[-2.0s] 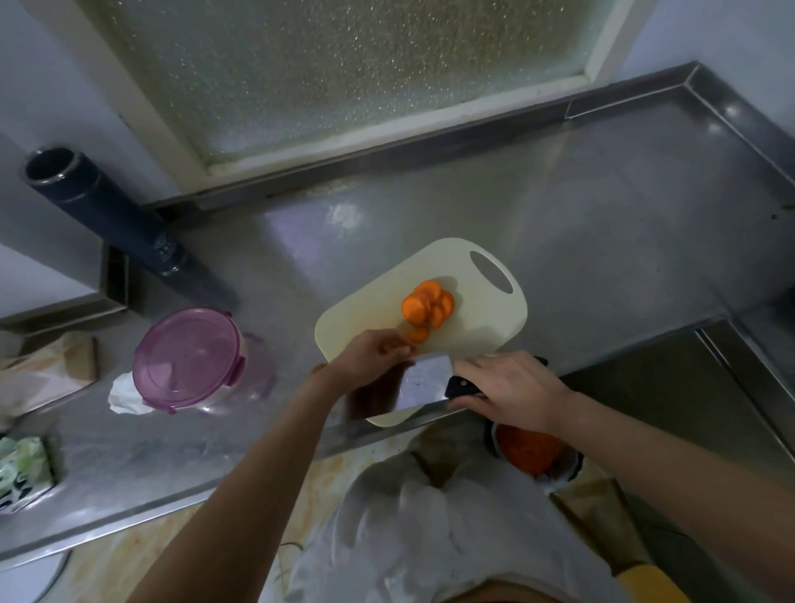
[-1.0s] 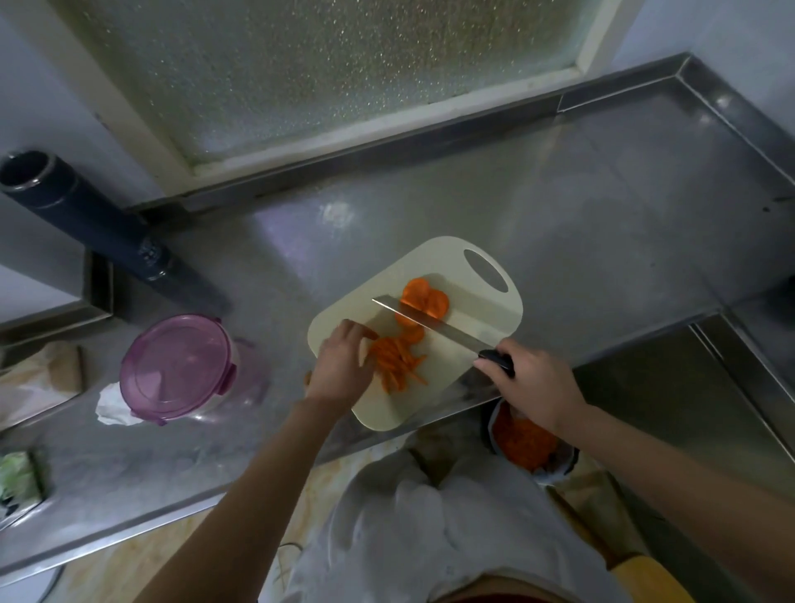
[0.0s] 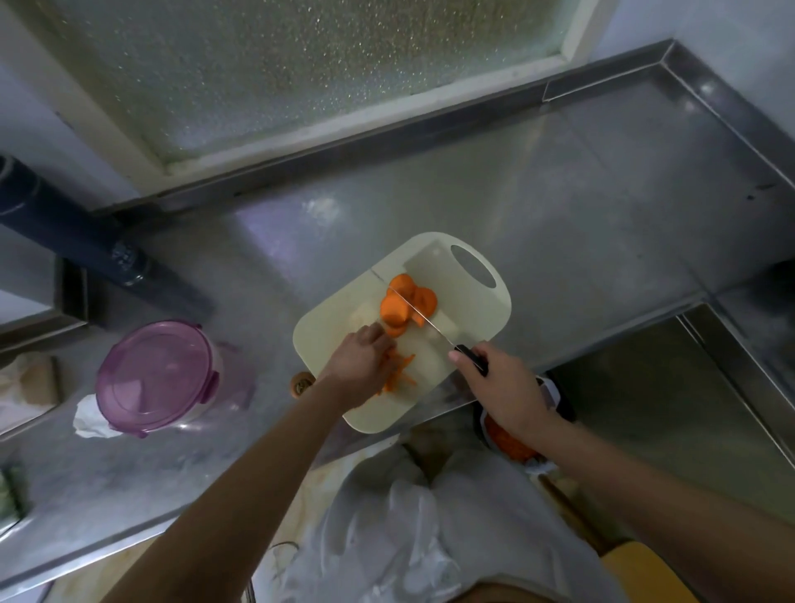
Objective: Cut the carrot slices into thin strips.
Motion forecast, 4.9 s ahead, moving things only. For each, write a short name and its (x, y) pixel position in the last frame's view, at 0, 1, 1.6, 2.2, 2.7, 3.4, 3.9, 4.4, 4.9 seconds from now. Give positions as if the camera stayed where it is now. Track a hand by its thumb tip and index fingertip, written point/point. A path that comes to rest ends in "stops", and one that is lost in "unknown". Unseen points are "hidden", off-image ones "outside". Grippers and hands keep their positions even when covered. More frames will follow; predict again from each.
cleaver with black handle: (441, 333) (425, 338) (422, 340) (410, 344) (414, 343) (404, 343) (403, 333) (404, 337) (393, 341)
bunch of carrot strips: (391, 369) (376, 371) (377, 358) (371, 358) (380, 356) (374, 353) (379, 351) (376, 354) (374, 356)
left hand: (398, 355)/(394, 339) (394, 386)/(381, 337) (397, 371)/(382, 330) (371, 362)/(364, 326) (399, 358)/(388, 335) (381, 356)/(367, 329) (385, 340)/(380, 332) (376, 369)/(376, 344) (372, 373)/(377, 352)
right hand: (452, 350)/(468, 371) (442, 358)/(459, 382) (437, 365)/(454, 386) (429, 365)/(444, 387) (434, 364)/(445, 385) (420, 367)/(433, 389) (421, 356)/(433, 379) (421, 357)/(430, 380) (407, 359)/(421, 377)

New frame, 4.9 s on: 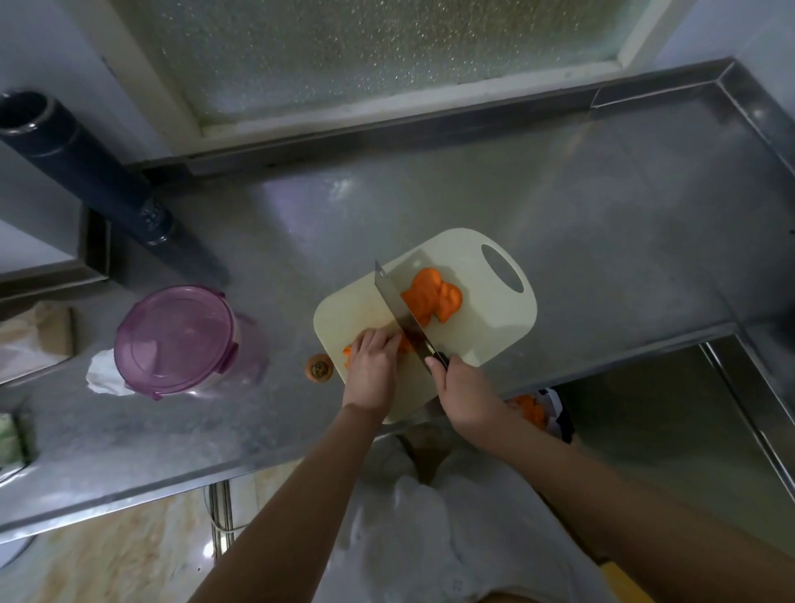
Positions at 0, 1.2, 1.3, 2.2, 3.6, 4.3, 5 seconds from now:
cleaver with black handle: (416, 334) (417, 326) (415, 328) (404, 319) (397, 340) (406, 317) (403, 336)
left hand: (389, 363)/(396, 342) (386, 340)/(394, 340) (385, 341)/(392, 342) (384, 336)/(391, 331) (388, 364)/(386, 352) (399, 358)/(388, 334) (382, 355)/(382, 346)
right hand: (429, 354)/(439, 373) (432, 341)/(440, 369) (430, 344)/(437, 372) (417, 332)/(424, 358) (406, 358)/(423, 372) (421, 333)/(426, 358) (415, 355)/(428, 380)

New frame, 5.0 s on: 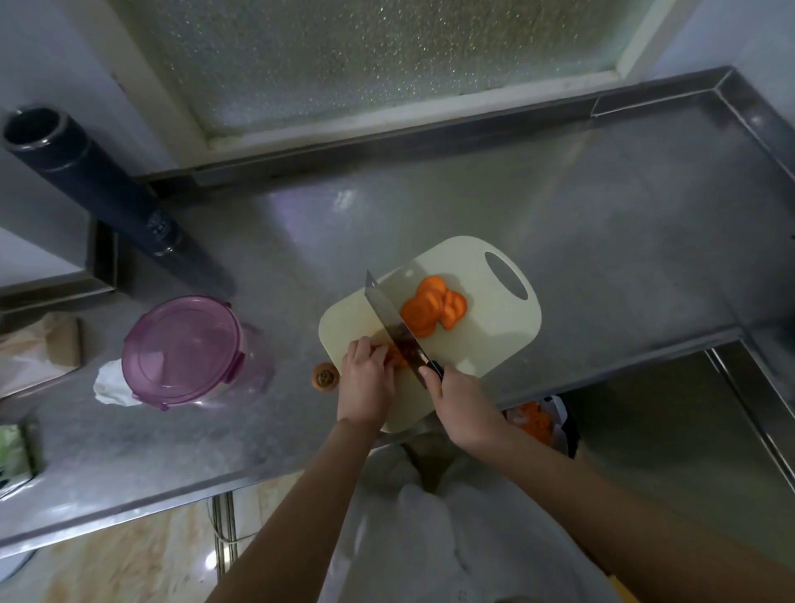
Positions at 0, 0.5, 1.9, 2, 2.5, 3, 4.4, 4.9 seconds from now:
cleaver with black handle: (409, 344) (398, 347) (399, 348) (399, 350) (396, 330) (408, 343) (408, 330) (411, 348)
left hand: (388, 363)/(387, 354) (390, 364)/(391, 370) (381, 370)/(390, 362) (380, 376)/(389, 369) (386, 358)/(389, 353) (381, 381)/(375, 349) (388, 377)/(385, 347) (385, 366)/(387, 344)
right hand: (422, 363)/(434, 388) (405, 368)/(423, 376) (411, 366)/(427, 380) (404, 386)/(429, 393) (415, 346)/(425, 364) (423, 361)/(432, 384) (423, 346)/(429, 366) (425, 365)/(437, 386)

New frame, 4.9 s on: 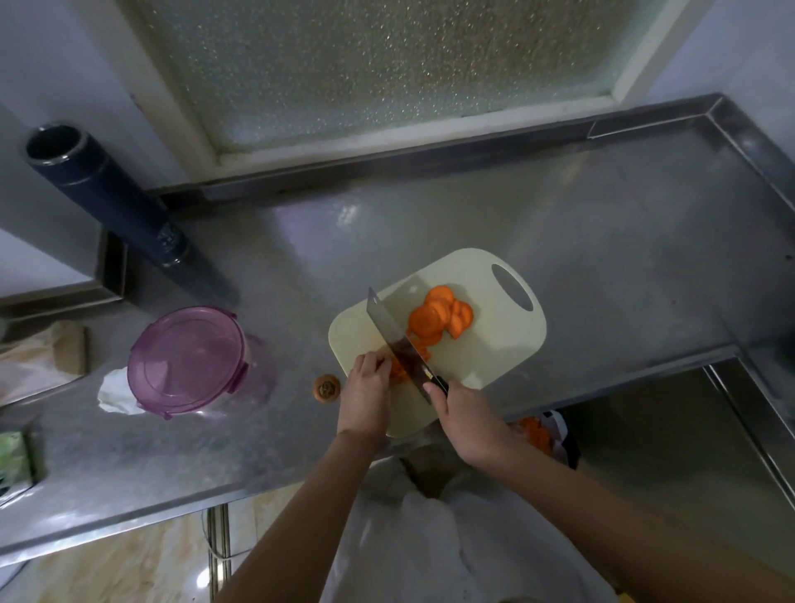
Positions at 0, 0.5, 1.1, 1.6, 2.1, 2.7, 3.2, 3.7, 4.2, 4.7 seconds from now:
left hand: (386, 378)/(388, 357) (387, 404)/(392, 376) (389, 372)/(387, 345) (379, 393)/(387, 374) (382, 401)/(388, 379) (393, 375)/(388, 342) (377, 377)/(385, 367) (378, 377)/(387, 367) (386, 371)/(385, 350) (374, 373)/(383, 366)
right hand: (426, 378)/(438, 399) (410, 379)/(427, 389) (430, 364)/(435, 387) (424, 382)/(434, 401) (405, 374)/(420, 383) (429, 364)/(435, 388) (423, 382)/(432, 402) (414, 371)/(425, 385) (433, 371)/(442, 399) (421, 383)/(431, 403)

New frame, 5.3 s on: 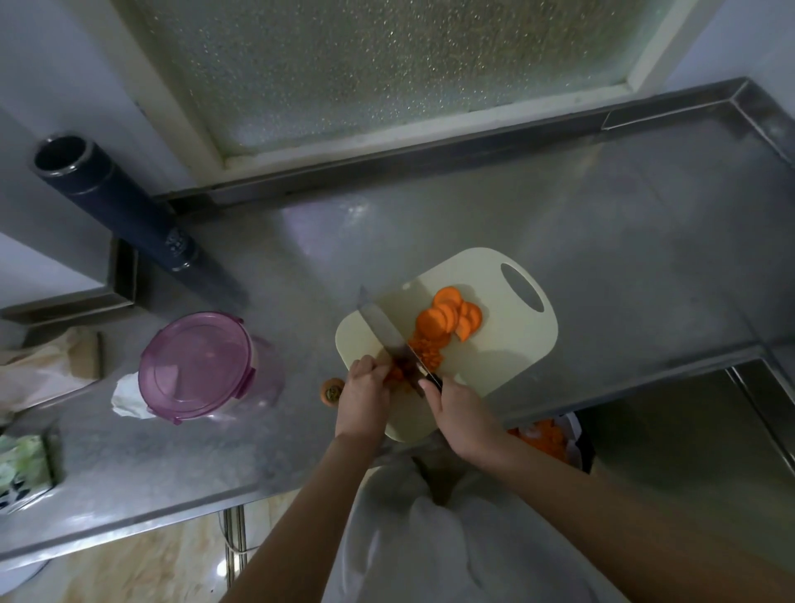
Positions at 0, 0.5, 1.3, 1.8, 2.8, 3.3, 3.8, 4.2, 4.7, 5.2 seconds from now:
cleaver with black handle: (405, 356) (416, 355) (398, 368) (412, 356) (400, 376) (395, 358) (416, 343) (418, 347) (418, 343) (422, 341)
left hand: (382, 381)/(391, 366) (393, 373)/(388, 346) (370, 388)/(384, 377) (385, 375)/(392, 371) (374, 384)/(384, 383) (375, 381)/(383, 378) (394, 361)/(395, 353) (392, 402)/(387, 350) (391, 369)/(394, 348) (405, 364)/(388, 338)
right hand: (421, 373)/(432, 385) (434, 374)/(443, 399) (410, 390)/(425, 403) (429, 373)/(440, 388) (413, 397)/(429, 411) (411, 377)/(424, 390) (432, 362)/(439, 386) (435, 363)/(447, 393) (436, 359)/(443, 379) (439, 359)/(447, 380)

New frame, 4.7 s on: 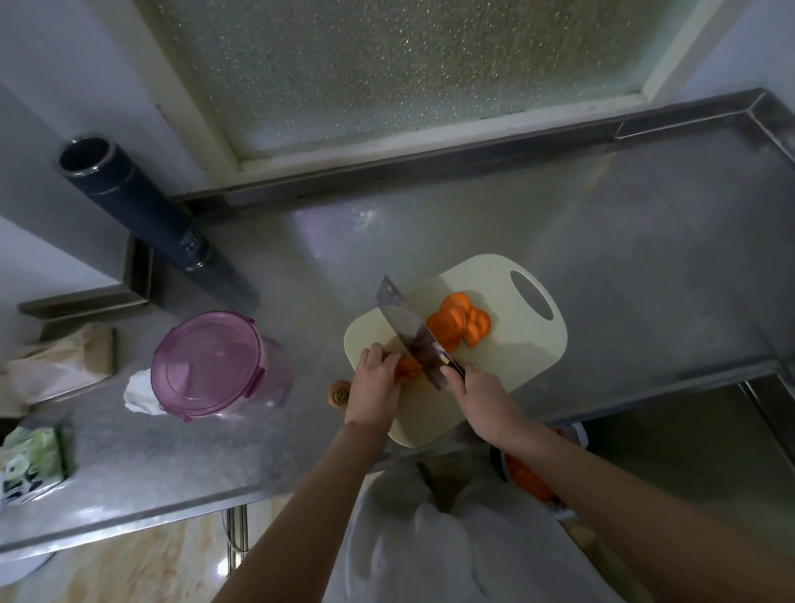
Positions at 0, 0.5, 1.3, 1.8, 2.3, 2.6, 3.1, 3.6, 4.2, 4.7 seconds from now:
cleaver with black handle: (426, 348) (430, 346) (426, 358) (416, 342) (433, 341) (430, 359) (427, 369) (422, 361) (440, 342) (444, 346)
left hand: (398, 374)/(402, 352) (413, 369)/(396, 342) (401, 369)/(412, 358) (402, 373)/(412, 361) (409, 367)/(403, 347) (409, 372)/(405, 357) (408, 367)/(408, 364) (403, 369)/(407, 364) (413, 363)/(411, 366) (411, 368)/(405, 354)
right hand: (443, 364)/(451, 385) (447, 364)/(454, 386) (441, 377)/(454, 400) (431, 363)/(445, 373) (449, 360)/(461, 390) (445, 377)/(458, 406) (440, 389)/(453, 399) (433, 380)/(445, 391) (457, 357)/(461, 384) (463, 362)/(467, 388)

